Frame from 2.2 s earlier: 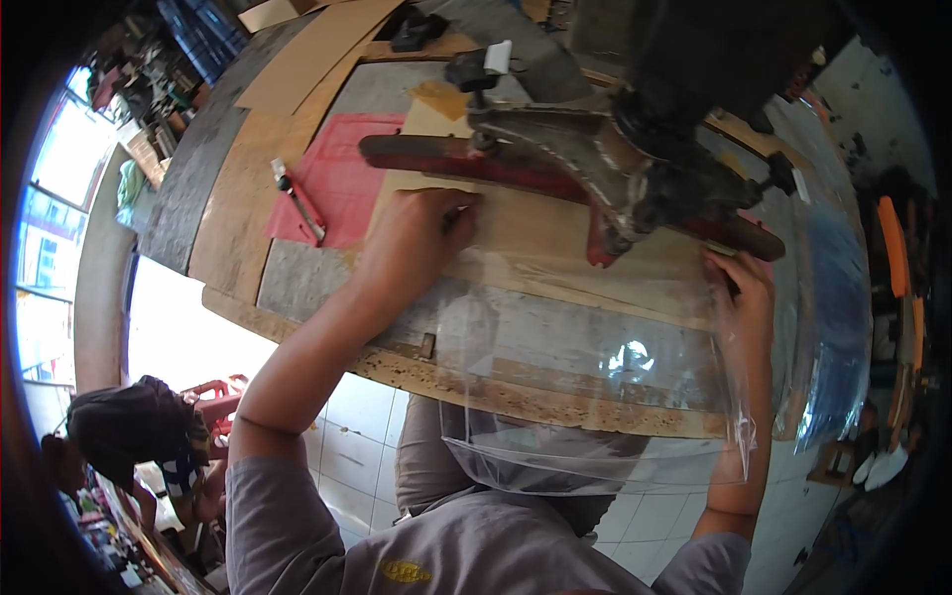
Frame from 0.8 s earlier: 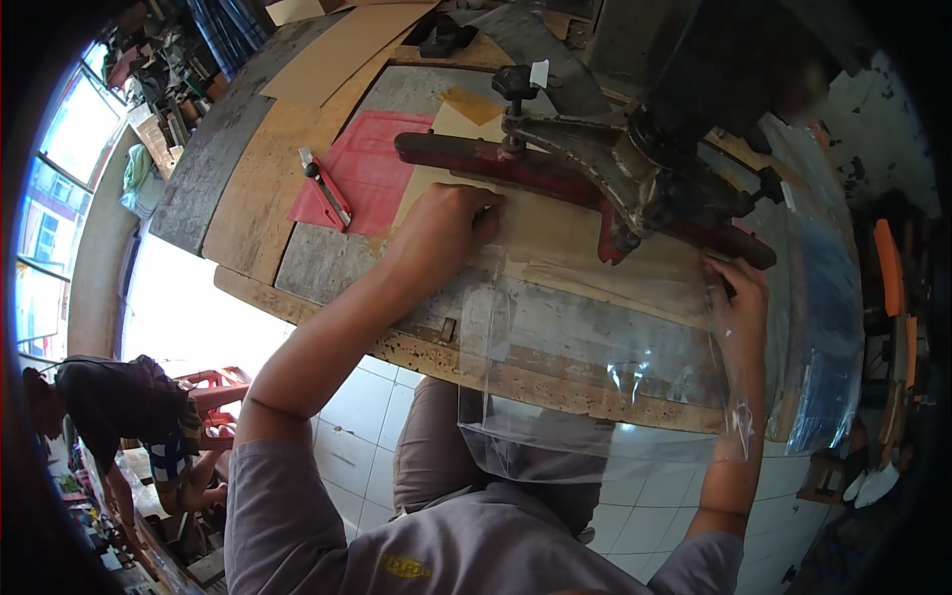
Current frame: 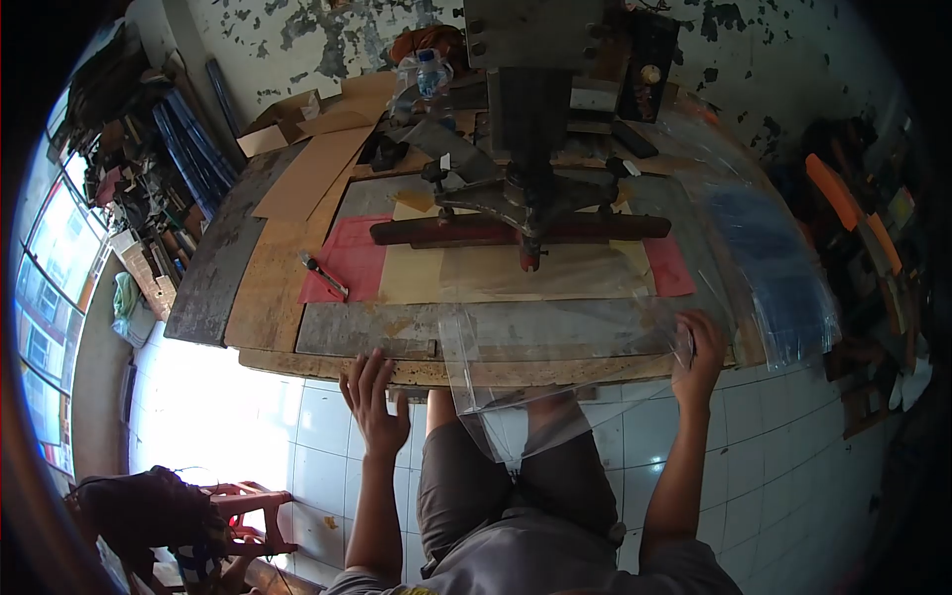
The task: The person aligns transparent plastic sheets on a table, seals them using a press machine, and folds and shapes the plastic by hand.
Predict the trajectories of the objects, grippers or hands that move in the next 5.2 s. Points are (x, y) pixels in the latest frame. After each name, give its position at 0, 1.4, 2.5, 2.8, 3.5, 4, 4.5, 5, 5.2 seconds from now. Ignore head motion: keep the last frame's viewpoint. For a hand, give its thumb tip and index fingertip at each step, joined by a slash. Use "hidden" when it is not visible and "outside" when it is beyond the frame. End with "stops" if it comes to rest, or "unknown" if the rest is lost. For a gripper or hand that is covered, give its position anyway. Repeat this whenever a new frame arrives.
left hand: (400, 385)/(389, 365) (421, 371)/(385, 368) stops
right hand: (686, 326)/(682, 319) (669, 381)/(686, 348) stops

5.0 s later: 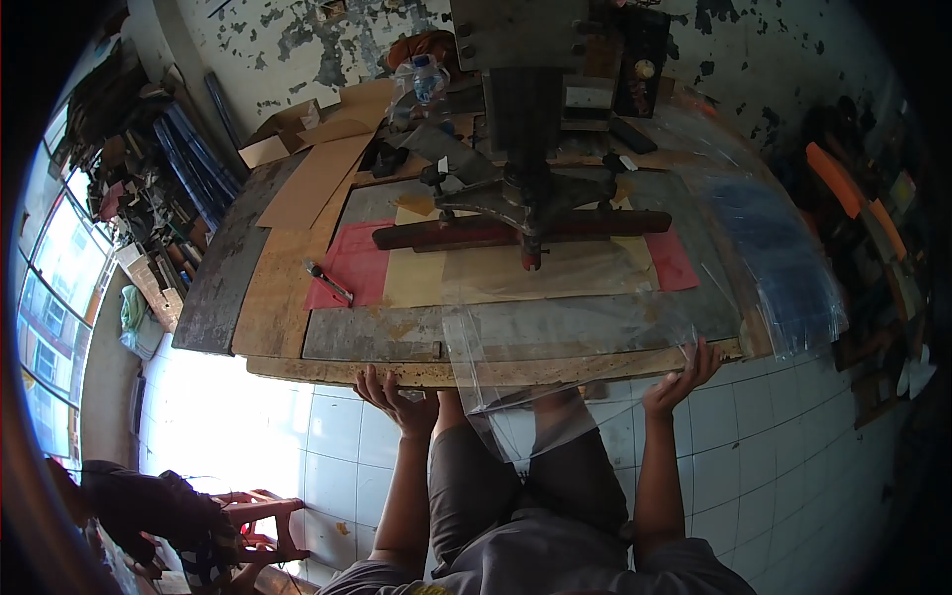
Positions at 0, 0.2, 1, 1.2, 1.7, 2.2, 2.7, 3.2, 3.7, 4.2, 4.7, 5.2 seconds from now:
clear folded plastic sleeve: (556, 353) (556, 353) (556, 353) (556, 353) (556, 353) (565, 352) (540, 396) (543, 390) (543, 333) (533, 339) (534, 366) (535, 367)
left hand: (427, 374)/(390, 371) (427, 375)/(390, 371) (426, 375)/(390, 370) (427, 375)/(390, 372) (419, 385)/(394, 371) (415, 395)/(392, 376) (399, 405)/(389, 379) (450, 360)/(424, 324) (409, 299)/(387, 258) (417, 303)/(408, 277) (416, 303)/(424, 303) (415, 301)/(426, 302)
right hand: (675, 375)/(691, 344) (675, 376)/(691, 344) (676, 376)/(690, 344) (677, 377)/(690, 344) (680, 376)/(693, 344) (709, 337)/(688, 309) (666, 413)/(656, 399) (637, 417)/(651, 374) (681, 315)/(645, 269) (640, 304)/(634, 265) (628, 306)/(630, 272) (628, 311)/(631, 276)

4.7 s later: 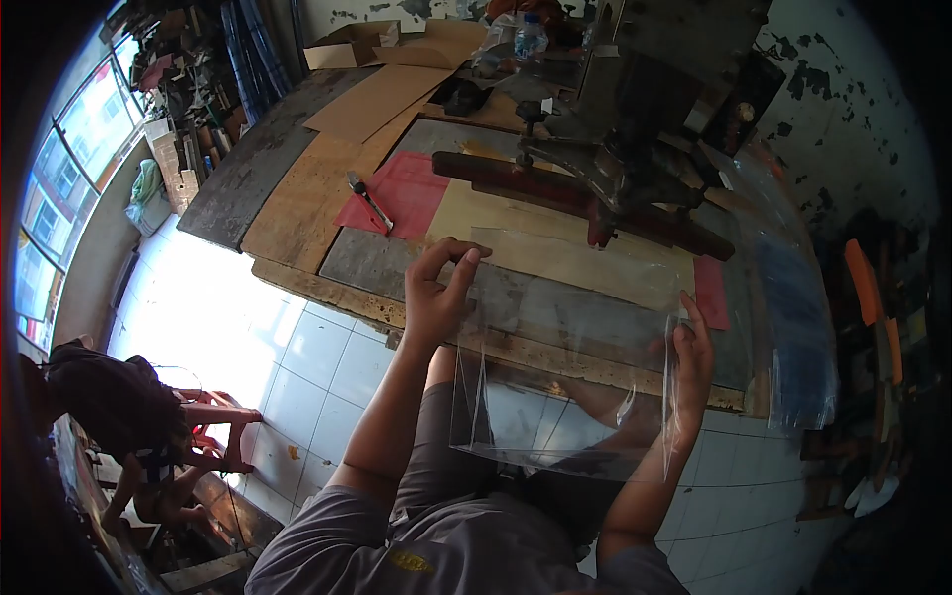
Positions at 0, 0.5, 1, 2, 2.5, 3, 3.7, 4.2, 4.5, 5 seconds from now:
clear folded plastic sleeve: (570, 354) (571, 356) (569, 355) (571, 356) (572, 357) (578, 371) (144, 442) hidden hidden hidden
left hand: (475, 252)/(481, 255) (475, 249)/(482, 254) (476, 251)/(483, 252) (477, 249)/(482, 252) (485, 254)/(487, 259) (487, 270)/(491, 273) (105, 483)/(104, 479) (142, 547)/(138, 568) (143, 516)/(144, 514) (479, 410)/(480, 388)
right hand: (676, 326)/(683, 294) (674, 331)/(683, 298) (669, 340)/(687, 305) (674, 343)/(687, 302) (674, 336)/(685, 303) (677, 332)/(686, 300) (659, 338)/(657, 315) stops

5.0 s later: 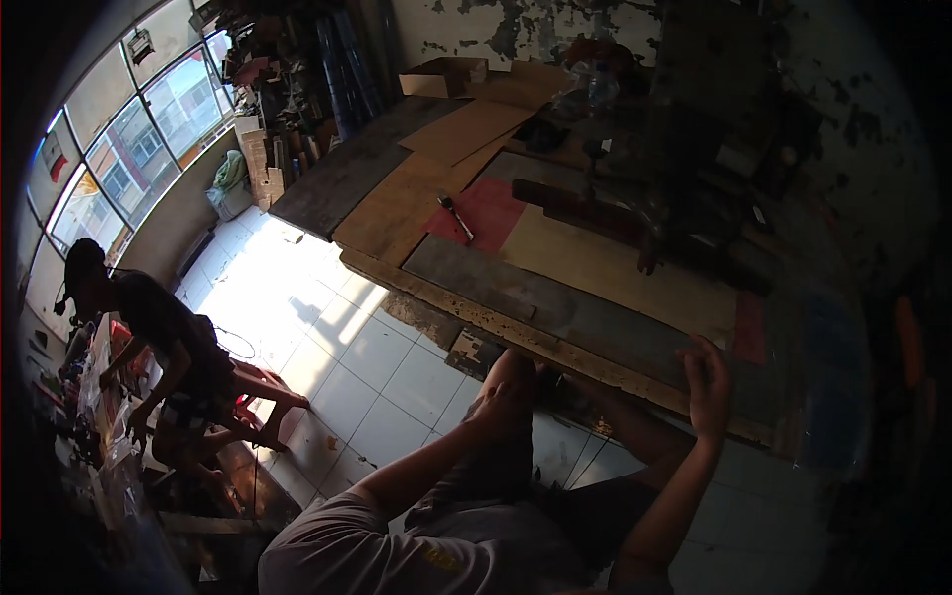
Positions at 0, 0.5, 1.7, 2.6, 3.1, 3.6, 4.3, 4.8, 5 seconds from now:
left hand: (523, 420)/(527, 400) (489, 446)/(506, 417) (528, 415)/(540, 381) (579, 410)/(591, 368) (579, 404)/(589, 373) (582, 408)/(587, 371) (576, 395)/(583, 360) (576, 388)/(577, 358) (577, 385)/(570, 355)
right hand: (690, 355)/(691, 338) (691, 353)/(693, 336) (690, 355)/(695, 340) (637, 455)/(681, 420) (626, 429)/(668, 393) (641, 441)/(688, 412) (633, 427)/(679, 384) (660, 404)/(698, 378) (662, 415)/(703, 392)

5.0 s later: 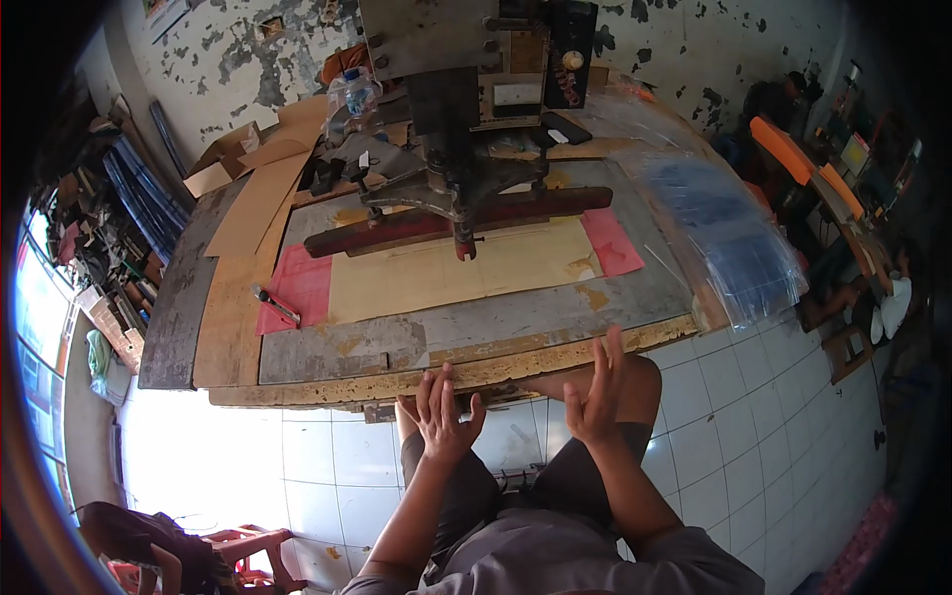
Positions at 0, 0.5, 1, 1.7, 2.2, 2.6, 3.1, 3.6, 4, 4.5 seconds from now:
right hand: (566, 380)/(594, 336) (601, 405)/(636, 357) (576, 392)/(603, 344) (577, 391)/(600, 343) (602, 369)/(641, 319) (575, 371)/(596, 322) (580, 399)/(609, 351) (574, 381)/(595, 331) (587, 338)/(603, 297) (727, 269)/(743, 256)

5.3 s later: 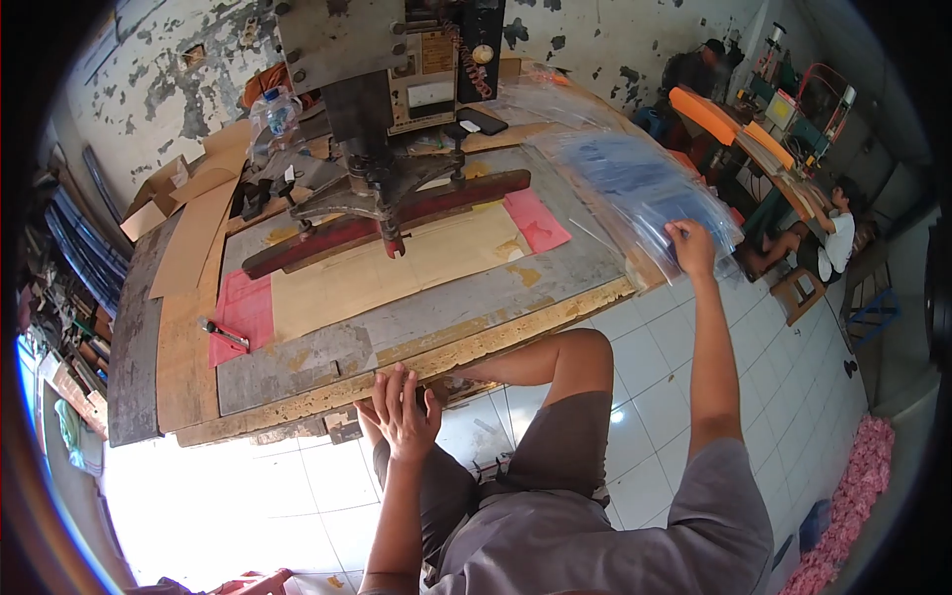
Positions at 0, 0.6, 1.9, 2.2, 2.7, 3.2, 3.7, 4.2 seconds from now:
clear plastic sheet: (657, 201) (570, 351) (533, 402) (516, 412) (544, 395) (522, 406) (550, 403) (510, 452)
left hand: (424, 392)/(407, 373) (501, 426)/(450, 385) (486, 451)/(470, 421) (437, 451)/(436, 450) (472, 477)/(469, 415) (503, 431)/(499, 422) (440, 464)/(407, 438) (437, 551)/(418, 508)
right hand: (668, 226)/(673, 230) (536, 408)/(527, 399) (558, 374)/(565, 351) (627, 322)/(617, 308) (603, 332)/(599, 313) (500, 454)/(528, 363) (721, 323)/(724, 297) (793, 330)/(804, 294)

